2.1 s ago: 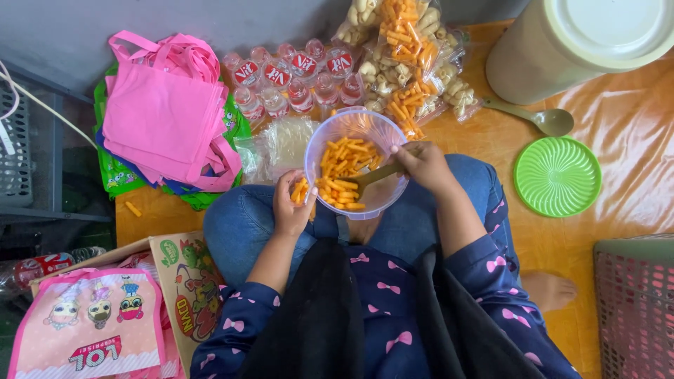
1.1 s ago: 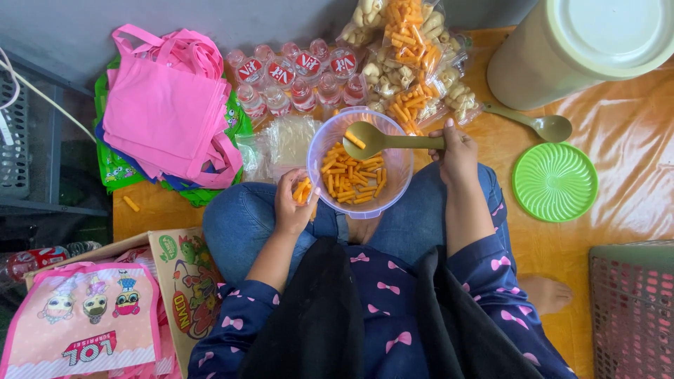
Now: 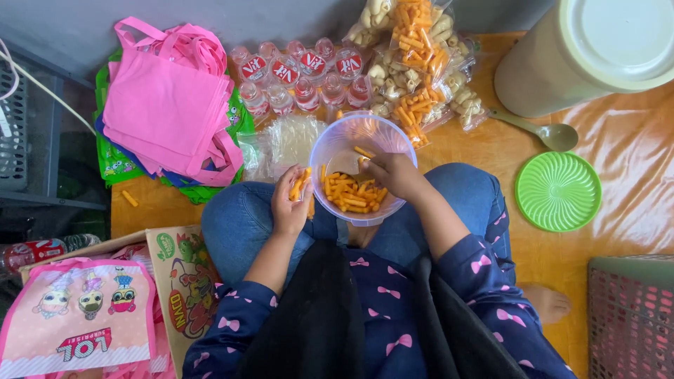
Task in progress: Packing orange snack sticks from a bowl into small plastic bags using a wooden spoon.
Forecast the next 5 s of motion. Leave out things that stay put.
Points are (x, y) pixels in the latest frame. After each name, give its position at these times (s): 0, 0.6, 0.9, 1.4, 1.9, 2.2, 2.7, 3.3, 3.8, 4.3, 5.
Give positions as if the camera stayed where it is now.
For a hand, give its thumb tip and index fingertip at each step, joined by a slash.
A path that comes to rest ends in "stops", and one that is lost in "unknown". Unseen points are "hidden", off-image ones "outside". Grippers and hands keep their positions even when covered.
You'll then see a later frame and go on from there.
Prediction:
olive-brown spoon: (360, 175) (387, 151) (379, 148) (376, 170) (390, 154) (392, 152) (389, 153) (371, 156) (365, 147) (364, 177) (394, 147)
left hand: (311, 185)/(297, 165) (322, 193)/(298, 165) (323, 194)/(297, 165) (323, 195)/(298, 166) (324, 195)/(298, 166) (324, 196)/(298, 166) (323, 196)/(299, 167) (325, 197)/(299, 168) (308, 183)/(302, 182) (318, 194)/(296, 170) (319, 193)/(297, 172)
right hand: (362, 164)/(367, 175) (443, 122)/(428, 139) (384, 156)/(384, 147) (405, 140)/(398, 150) (449, 121)/(433, 138) (453, 121)/(436, 138) (449, 122)/(434, 138) (441, 128)/(421, 145) (369, 161)/(370, 157) (384, 155)/(380, 167) (453, 125)/(436, 140)

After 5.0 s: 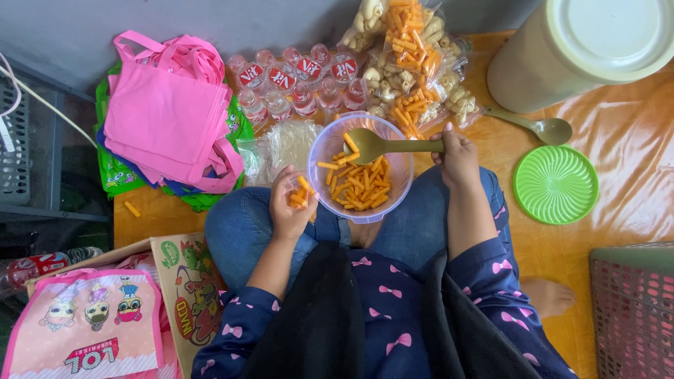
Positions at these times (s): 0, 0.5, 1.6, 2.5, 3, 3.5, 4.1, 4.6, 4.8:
olive-brown spoon: (392, 146) (364, 166) (352, 182) (363, 168) (365, 174) (343, 180) (351, 175) (360, 178) (364, 170)
left hand: (320, 195)/(297, 174) (326, 200)/(297, 171) (322, 195)/(298, 173) (328, 202)/(299, 171) (328, 201)/(298, 169) (329, 201)/(298, 170) (303, 184)/(302, 180) (322, 195)/(278, 171) (323, 195)/(283, 167)
right hand: (449, 123)/(433, 138) (423, 145)/(407, 163) (351, 175)/(354, 175) (407, 158)/(400, 164) (410, 159)/(401, 168) (383, 188)/(379, 192) (351, 172)/(351, 169) (381, 155)/(375, 165) (413, 143)/(397, 156)

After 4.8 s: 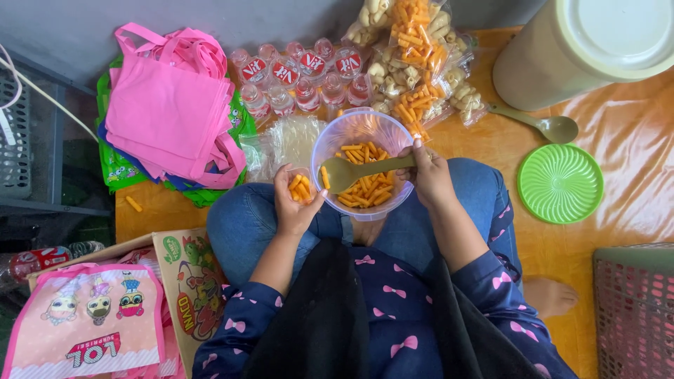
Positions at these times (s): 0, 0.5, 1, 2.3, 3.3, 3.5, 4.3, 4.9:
olive-brown spoon: (368, 168) (358, 183) (363, 169) (358, 179) (354, 184) (359, 182) (369, 166) (349, 172)
left hand: (326, 193)/(287, 165) (329, 196)/(298, 169) stops
right hand: (418, 141)/(401, 154) (399, 186)/(386, 194) (368, 158)/(371, 160) (397, 171)/(384, 180) (355, 167)/(356, 171) (365, 161)/(364, 169) (423, 148)/(405, 163) (377, 191)/(372, 190)

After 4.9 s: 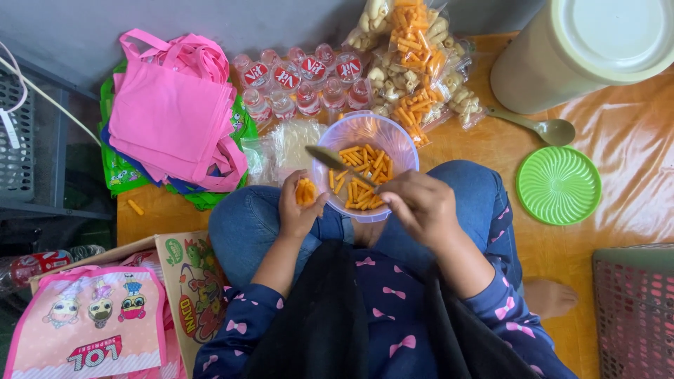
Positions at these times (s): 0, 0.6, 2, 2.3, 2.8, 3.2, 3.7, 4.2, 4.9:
olive-brown spoon: (353, 173) (373, 172) (369, 150) (363, 179) (392, 162) (377, 163) (348, 186) (369, 174) (362, 174)
small clear plastic bag: (306, 193) (309, 196) (308, 193) (309, 193) (310, 193) (309, 193) (308, 193) (309, 195) (341, 222)
left hand: (326, 195)/(303, 173) (324, 189)/(315, 183) (321, 189)/(310, 173) (322, 191)/(311, 173) (328, 194)/(306, 171) (330, 196)/(305, 172) (331, 197)/(305, 171) (334, 200)/(302, 172) (362, 234)/(333, 176)
right hand: (381, 191)/(375, 190) (367, 178)/(373, 184) (363, 162)/(365, 159) (374, 160)/(373, 169) (443, 138)/(428, 150) (438, 145)/(421, 159) (383, 192)/(376, 199) (368, 200)/(368, 165) (347, 208)/(346, 202)

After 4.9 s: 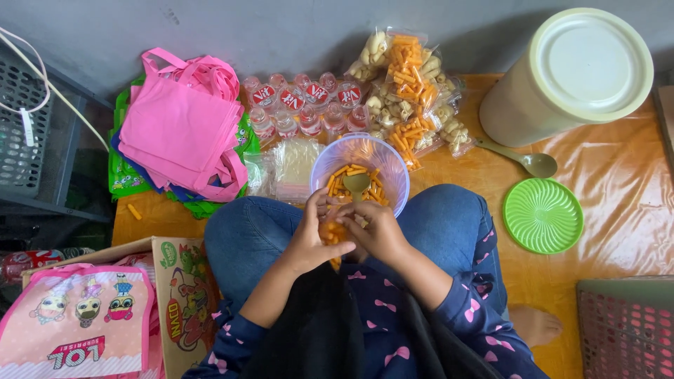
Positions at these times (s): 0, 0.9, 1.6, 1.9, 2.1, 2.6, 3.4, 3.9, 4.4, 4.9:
small clear plastic bag: (333, 233) (341, 243) (329, 237) (335, 237) (332, 236) (333, 228) (335, 226) (333, 231) (326, 231) (448, 166)
left hand: (352, 246)/(328, 190) (345, 235)/(346, 212) (337, 226)/(336, 217) (327, 223)/(338, 216) (328, 221)/(338, 218) (323, 216)/(327, 213) (330, 222)/(332, 220) (323, 220)/(328, 219) (301, 220)/(308, 217) (271, 187)/(269, 177)
right hand: (339, 220)/(339, 214) (347, 224)/(343, 218) (351, 225)/(353, 219) (355, 218)/(356, 218) (341, 227)/(343, 217) (342, 218)/(345, 216) (338, 220)/(340, 219) (341, 216)/(344, 216) (357, 216)/(364, 218) (492, 164)/(485, 164)

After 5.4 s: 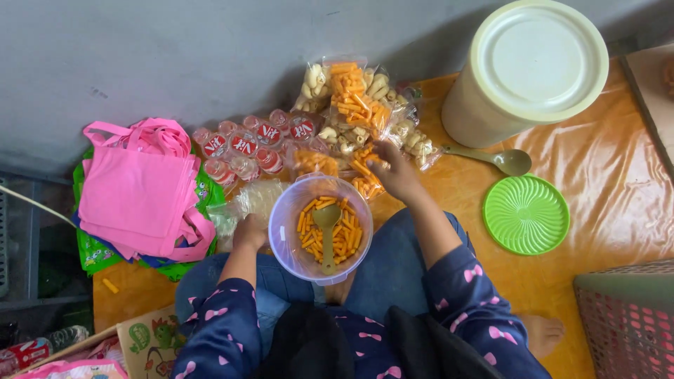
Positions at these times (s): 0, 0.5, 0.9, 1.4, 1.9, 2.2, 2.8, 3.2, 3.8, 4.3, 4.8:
olive-brown spoon: (327, 235) (327, 235) (327, 235) (327, 235) (327, 235) (327, 235) (327, 235) (327, 235) (327, 235) (323, 226) (321, 213)
small clear plastic bag: hidden (238, 212) (239, 213) (317, 265) (300, 281) (309, 286) (296, 293) (305, 298) (305, 336) (252, 260) (263, 260)
left hand: (273, 229)/(259, 219) (255, 227)/(257, 221) (239, 229)/(221, 220) (322, 278)/(306, 264) (297, 292)/(289, 297) (261, 299)/(227, 266) (263, 286)/(273, 304) (315, 348)/(253, 281) (315, 360)/(325, 298) (265, 259)/(240, 236) (283, 272)/(259, 236)
right hand: (366, 163)/(375, 143) (370, 209)/(368, 201) (329, 247)/(328, 231) (320, 249)/(320, 247) (322, 271)/(318, 268) (318, 275)/(318, 262) (330, 276)/(339, 270) (332, 286)/(337, 284) (316, 357)/(306, 362) (331, 260)/(319, 260) (315, 223)/(323, 221)

